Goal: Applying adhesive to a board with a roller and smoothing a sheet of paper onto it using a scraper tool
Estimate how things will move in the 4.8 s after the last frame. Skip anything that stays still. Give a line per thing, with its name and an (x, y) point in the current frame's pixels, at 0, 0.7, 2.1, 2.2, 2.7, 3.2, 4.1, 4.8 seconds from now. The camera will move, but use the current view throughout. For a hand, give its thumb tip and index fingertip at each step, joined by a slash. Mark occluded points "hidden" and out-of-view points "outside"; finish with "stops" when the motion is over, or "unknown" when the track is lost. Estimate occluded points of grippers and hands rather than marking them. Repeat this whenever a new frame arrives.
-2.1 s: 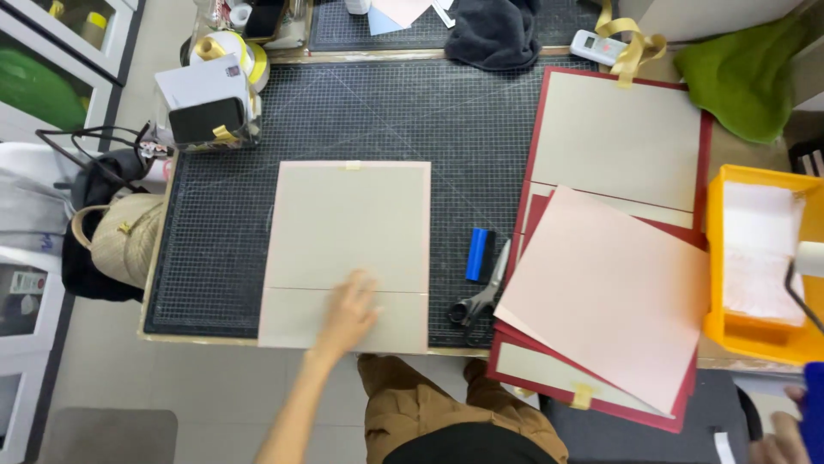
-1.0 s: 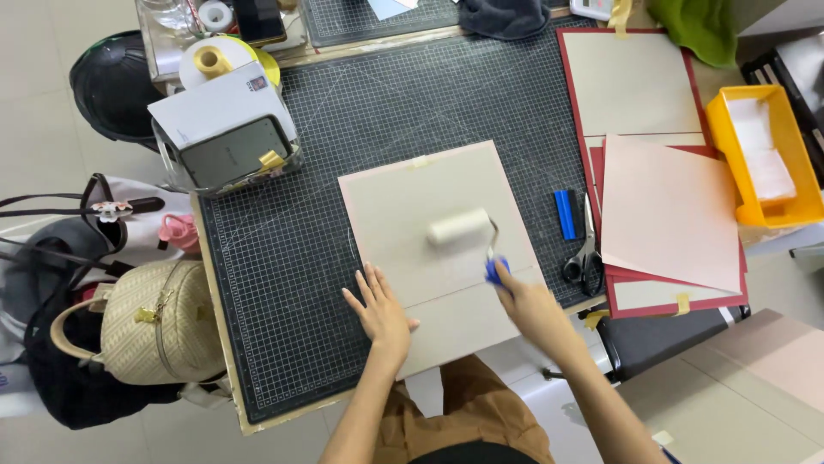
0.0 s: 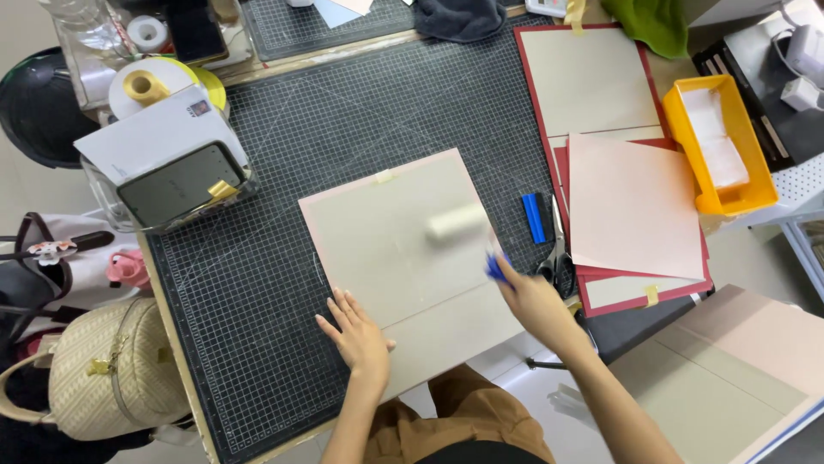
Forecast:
white paint roller with blue handle: (457, 223) (484, 259) (494, 287) (484, 263) (474, 292) (446, 273) (416, 310) (393, 280)
left hand: (390, 344)/(345, 293) (387, 347)/(346, 298) (394, 345)/(343, 295) (391, 345)/(345, 296) (393, 346)/(350, 296) (393, 345)/(349, 293) (390, 346)/(339, 293) (400, 391)/(414, 371)
right hand: (498, 284)/(495, 256) (530, 327)/(521, 296) (544, 364)/(538, 326) (535, 347)/(527, 311) (523, 367)/(512, 332) (487, 349)/(478, 313) (460, 395)/(451, 354) (429, 367)/(423, 324)

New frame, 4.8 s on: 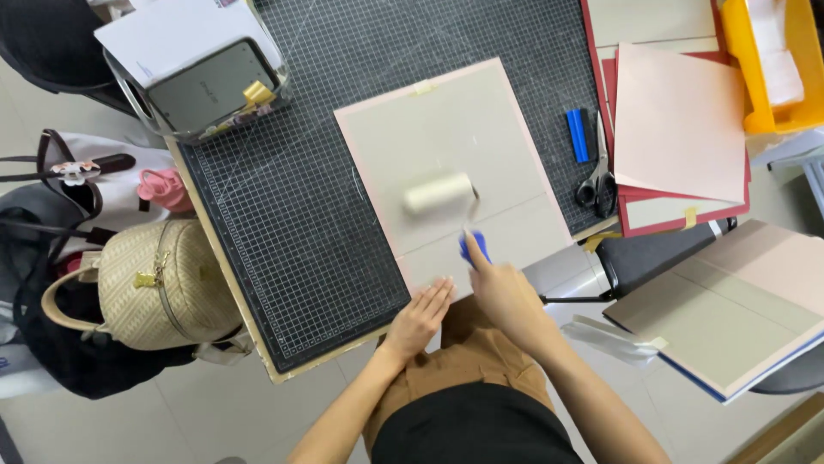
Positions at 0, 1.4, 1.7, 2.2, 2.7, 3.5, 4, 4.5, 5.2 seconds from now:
white paint roller with blue handle: (439, 195) (407, 228) (411, 233) (374, 139) (360, 108) (394, 191) (405, 136) (465, 229) (479, 227)
right hand: (477, 279)/(469, 240) (448, 315)/(441, 277) (452, 318)/(447, 279) (414, 193)/(407, 167) (405, 167)/(394, 142) (437, 268)/(432, 228) (448, 189)/(439, 166) (521, 293)/(511, 265) (538, 285)/(527, 260)

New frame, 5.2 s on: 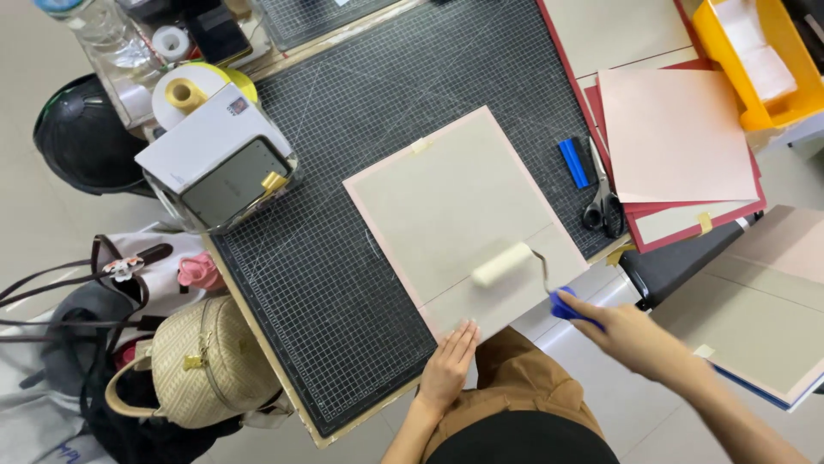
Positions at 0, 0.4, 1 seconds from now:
white paint roller with blue handle: (502, 264) (468, 147) (520, 194)
right hand: (570, 314)/(555, 290) (515, 193)/(504, 171) (572, 239)/(558, 218)

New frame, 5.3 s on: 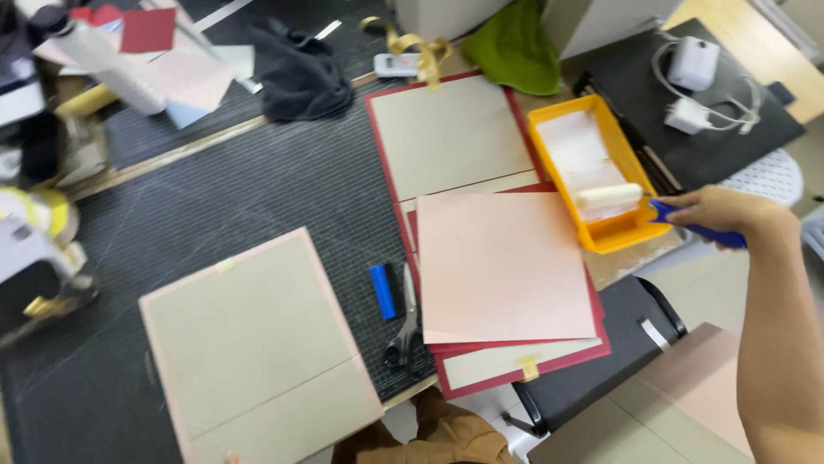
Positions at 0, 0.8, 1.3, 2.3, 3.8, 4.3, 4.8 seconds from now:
white paint roller with blue handle: (610, 197) (236, 308) (216, 292) (107, 332) (107, 335) (164, 313) (174, 308)
left hand: (267, 463)/(243, 439) outside outside stops
right hand: (669, 218)/(650, 207) (334, 311)/(308, 292) (289, 261)/(262, 261) (178, 293)/(157, 296) (170, 294)/(155, 295) (222, 274)/(205, 273) (238, 269)/(216, 268)

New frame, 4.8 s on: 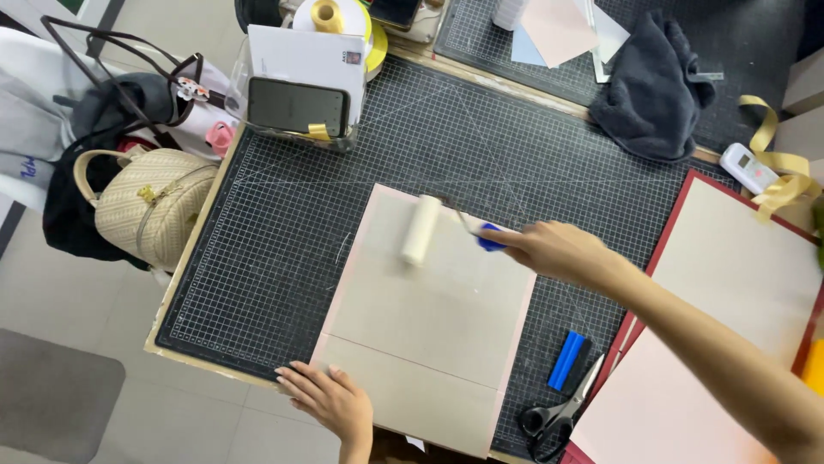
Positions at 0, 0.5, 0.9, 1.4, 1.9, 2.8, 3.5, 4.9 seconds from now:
white paint roller with blue handle: (421, 229) (421, 229) (503, 260) (529, 264) (533, 266) (544, 214) (488, 308) (471, 377)
left hand: (330, 370)/(293, 365) (329, 371)/(292, 365) (330, 370)/(292, 366) (329, 371)/(292, 365) (328, 369)/(290, 364) (336, 380)/(289, 361) (317, 415)/(335, 380) (322, 413)/(341, 376)
right hand: (505, 251)/(480, 229) (504, 255)/(480, 236) (594, 293)/(566, 268) (622, 297)/(594, 273) (630, 301)/(601, 275) (594, 335)/(596, 286) (479, 413)/(494, 377) outside/(479, 456)

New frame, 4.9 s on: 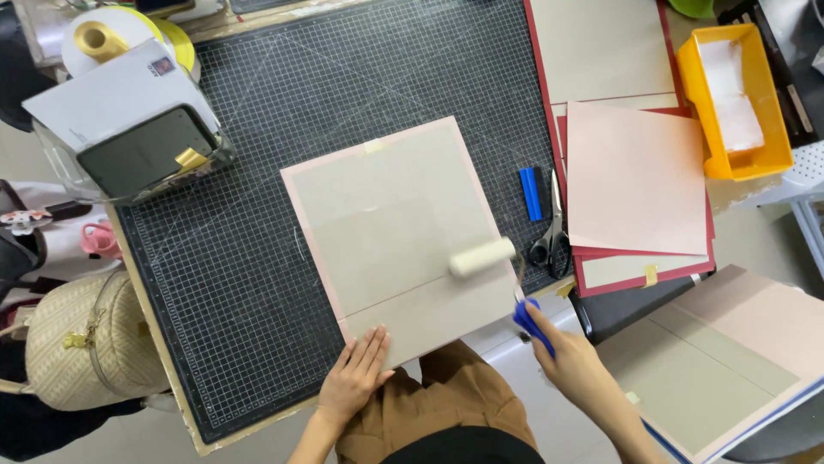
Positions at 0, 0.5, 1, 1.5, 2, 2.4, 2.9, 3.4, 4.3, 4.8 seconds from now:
white paint roller with blue handle: (482, 256) (445, 183) (414, 218) (393, 244) (387, 297) (307, 176) (289, 177) (327, 247) (358, 299) (356, 292)
left hand: (395, 372)/(387, 336) (396, 375)/(391, 338) (395, 373)/(390, 338) (393, 371)/(390, 340) (393, 368)/(391, 344) (389, 369)/(391, 347) (384, 371)/(386, 348) (373, 374)/(381, 364) stops
right hand: (536, 343)/(527, 304) (494, 250)/(486, 218) (456, 307)/(452, 268) (445, 319)/(434, 283) (426, 397)/(422, 351) (348, 254)/(341, 219) (336, 251)/(326, 217) (369, 337)/(362, 291) (398, 401)/(393, 357) (392, 393)/(391, 348)

